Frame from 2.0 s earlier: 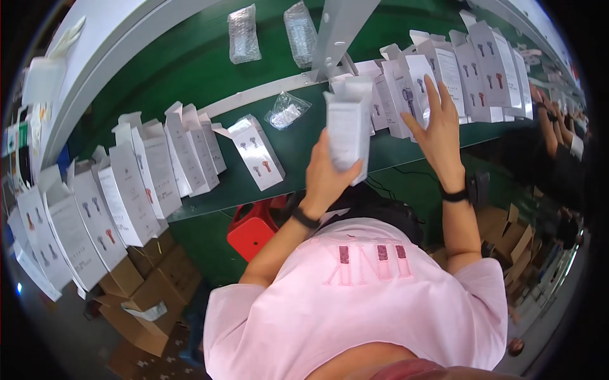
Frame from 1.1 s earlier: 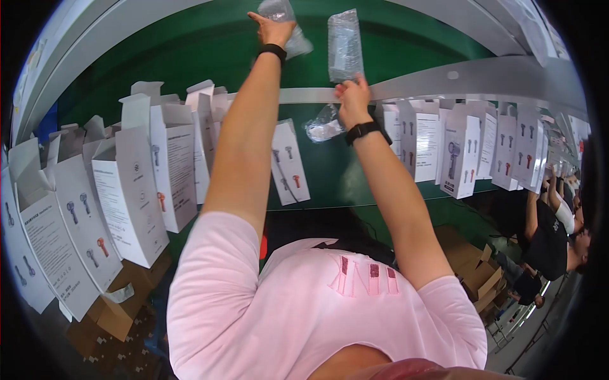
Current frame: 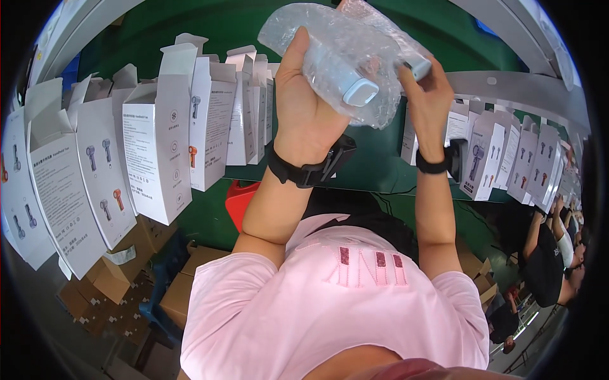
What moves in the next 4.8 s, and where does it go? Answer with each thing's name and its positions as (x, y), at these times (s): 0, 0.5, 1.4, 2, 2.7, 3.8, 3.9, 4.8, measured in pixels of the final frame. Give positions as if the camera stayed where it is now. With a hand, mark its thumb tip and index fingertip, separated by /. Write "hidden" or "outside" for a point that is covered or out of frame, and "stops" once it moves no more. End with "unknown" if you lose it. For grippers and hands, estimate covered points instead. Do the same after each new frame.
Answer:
bubble-wrapped handheld fan: (331, 66) (329, 87) (306, 46) (337, 49) outside hidden hidden hidden
bubble-wrapped handheld fan: (390, 36) (379, 64) (358, 112) (358, 112) (358, 112) (343, 98) (347, 101) (383, 106)
bubble-wrapped handheld fan: hidden (407, 82) (352, 22) (411, 44) outside hidden hidden hidden
small plastic bag with cable: (362, 156) (362, 156) (362, 156) (362, 156) (362, 156) (362, 156) (362, 156) (389, 178)
left hand: (296, 32)/(337, 24) (310, 53)/(342, 45) (286, 24)/(325, 1) (316, 31)/(380, 0) outside outside (426, 48)/outside (340, 172)/(306, 137)
right hand: (402, 68)/(415, 54) (399, 111)/(422, 77) (364, 73)/(358, 37) (406, 118)/(445, 99) (413, 200)/(418, 192) (337, 95)/(361, 81) (340, 95)/(358, 83) (393, 172)/(393, 162)

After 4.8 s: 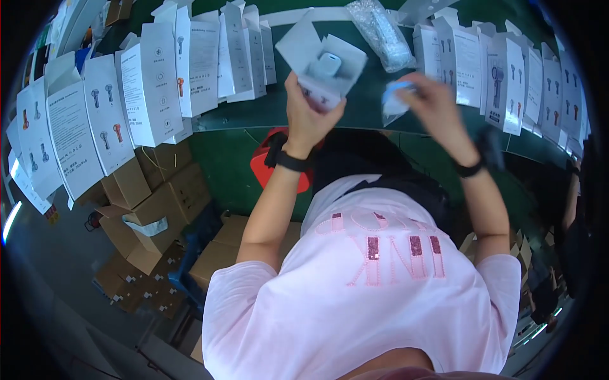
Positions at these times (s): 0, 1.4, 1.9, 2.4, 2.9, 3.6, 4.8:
white product box: (324, 74) (403, 161) (436, 185) (428, 178) (458, 186) (531, 141) (538, 166)
small plastic bag with cable: (397, 100) (407, 141) (435, 192) hidden hidden hidden hidden
bubble-wrapped handheld fan: hidden hidden hidden outside outside outside (344, 130)
left hand: (344, 100)/(299, 65) (406, 193)/(360, 69) (416, 215)/(443, 141) (414, 189)/(425, 112) (438, 193)/(457, 121) outside/(248, 2) (295, 160)/(309, 125)
right hand: (402, 95)/(402, 86) (434, 204)/(422, 160) (451, 147)/(461, 97) (461, 177)/(449, 132) (453, 196)/(486, 126) (531, 148)/(546, 156) (416, 106)/(417, 54)

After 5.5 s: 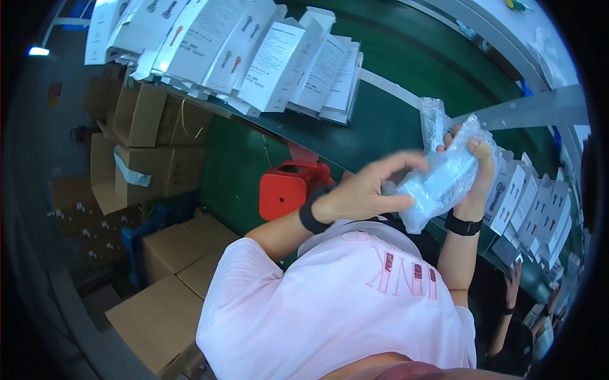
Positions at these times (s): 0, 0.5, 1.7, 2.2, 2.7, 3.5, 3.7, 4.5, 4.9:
bubble-wrapped handheld fan: (440, 178) (451, 210) (501, 181) (465, 177) (431, 163) (367, 142) (395, 142) hidden hidden
white product box: (278, 66) (278, 56) (399, 178) (402, 186) (413, 181) (369, 156) (392, 156) (417, 185) (426, 212)
small plastic bag with cable: hidden hidden (408, 122) (408, 122) (408, 122) (419, 111) (445, 131) (433, 159) hidden
left hand: (401, 189)/(412, 156) (294, 63)/(264, 27) (398, 191)/(429, 154) (404, 201)/(421, 156) (414, 196)/(410, 140) (375, 178)/(347, 130) (397, 182)/(378, 125) (423, 194)/(434, 140) (431, 207)/(440, 177)
right hand: (478, 146)/(460, 116) (476, 173)/(465, 160) (557, 184)/(541, 179) (509, 127)/(497, 131) (436, 154)/(430, 141) (422, 111)/(423, 105) (458, 114)/(458, 101) (458, 177)/(477, 129) (458, 194)/(455, 166)

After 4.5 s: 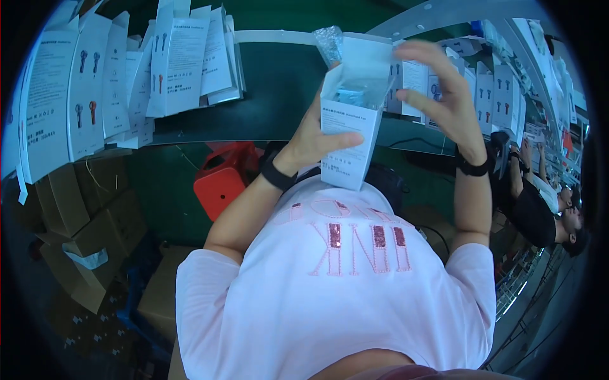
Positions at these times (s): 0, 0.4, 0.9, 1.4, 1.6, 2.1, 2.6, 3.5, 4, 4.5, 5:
bubble-wrapped handheld fan: (329, 45) (329, 45) (329, 45) (329, 45) (329, 45) (329, 45) (329, 45) (329, 48) (378, 78) (401, 98) (391, 90)
white product box: (349, 133) (375, 160) (397, 166) (432, 171) (442, 178) (462, 147) stops
white product box: hidden (462, 48) (462, 48) (462, 48) (462, 48) (446, 28) (472, 47) (299, 117) (304, 109) (316, 64) (316, 64)
left hand: (361, 139)/(347, 74) (376, 149)/(371, 111) (399, 163)/(394, 108) (427, 168)/(428, 135) (446, 160)/(441, 125) (446, 48)/(425, 6) (460, 62)/(467, 31) (288, 82)/(292, 95) (310, 99)/(285, 76) (347, 137)/(346, 81) (339, 137)/(335, 90)
right hand: (394, 107)/(398, 46) (402, 126)/(384, 95) (422, 149)/(406, 127) (427, 177)/(440, 143) (448, 184)/(457, 157) (455, 153)/(473, 152) (461, 170)/(477, 171) (329, 71)/(347, 48) (378, 93)/(372, 69) (472, 116)/(477, 82) (454, 170)/(492, 53)

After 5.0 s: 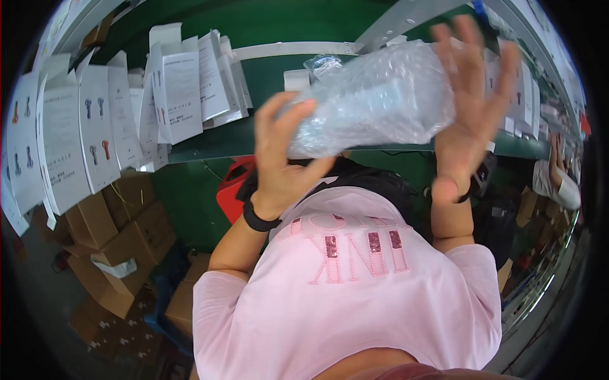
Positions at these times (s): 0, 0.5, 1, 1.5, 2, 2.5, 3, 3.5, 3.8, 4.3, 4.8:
bubble-wrapped handheld fan: (371, 103) (353, 53) (315, 86) (298, 97) (281, 110) hidden hidden hidden hidden hidden hidden
white product box: (297, 82) (303, 121) (318, 143) (303, 146) (289, 139) (319, 148) (324, 155) (343, 156) (343, 156) (361, 149) (357, 159)
small plastic bag with cable: (324, 66) (324, 66) (324, 66) (324, 66) (326, 72) (305, 82) (312, 120) (351, 114) hidden hidden hidden
left hand: (334, 150)/(319, 107) (286, 86)/(280, 89) (292, 107)/(300, 116) (290, 117)/(302, 119) (270, 109)/(280, 101) (289, 89)/(327, 95) (301, 94)/(343, 101) (331, 111)/(348, 103) (333, 118)/(341, 101) (355, 139)/(363, 107) (355, 135)/(347, 94)
right hand: (436, 192)/(485, 42) (378, 31)/(373, 26) (313, 57)/(307, 62) (306, 118)/(306, 117) (331, 76)/(322, 65) (320, 74)/(324, 69) (336, 135)/(335, 119) (361, 118)/(356, 113) (354, 161)/(367, 153) (393, 116)/(381, 94) (381, 123)/(366, 106)

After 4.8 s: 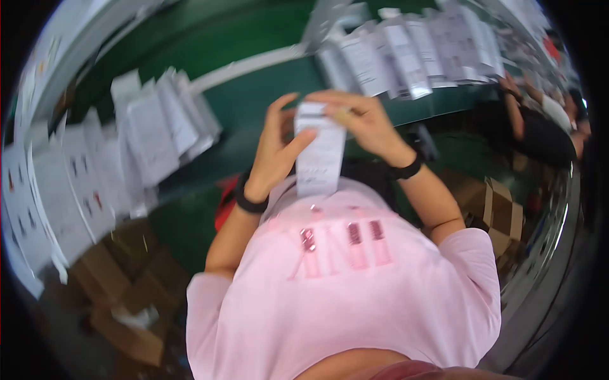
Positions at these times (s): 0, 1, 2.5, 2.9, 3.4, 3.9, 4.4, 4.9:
white product box: (319, 152) (447, 119) hidden hidden hidden hidden hidden hidden
bubble-wrapped handheld fan: hidden hidden (251, 116) (244, 126) (308, 132) (361, 145) (377, 143) (388, 54)
white product box: (149, 135) (149, 135) (149, 135) (149, 135) (149, 135) (144, 127) (209, 86) (312, 143)
left hand: (311, 131)/(293, 97) (347, 130)/(329, 99) (266, 167)/(245, 125) (257, 178)/(254, 139) (234, 127)/(181, 112) (151, 100)/(114, 89) (261, 84)/(259, 73) (302, 100)/(293, 83)
right hand: (328, 111)/(311, 101) (456, 120)/(464, 112) (298, 129)/(277, 131) (281, 141)/(253, 138) (294, 97)/(274, 87) (360, 120)/(326, 109) (378, 98)/(356, 96) (458, 17)/(437, 5)

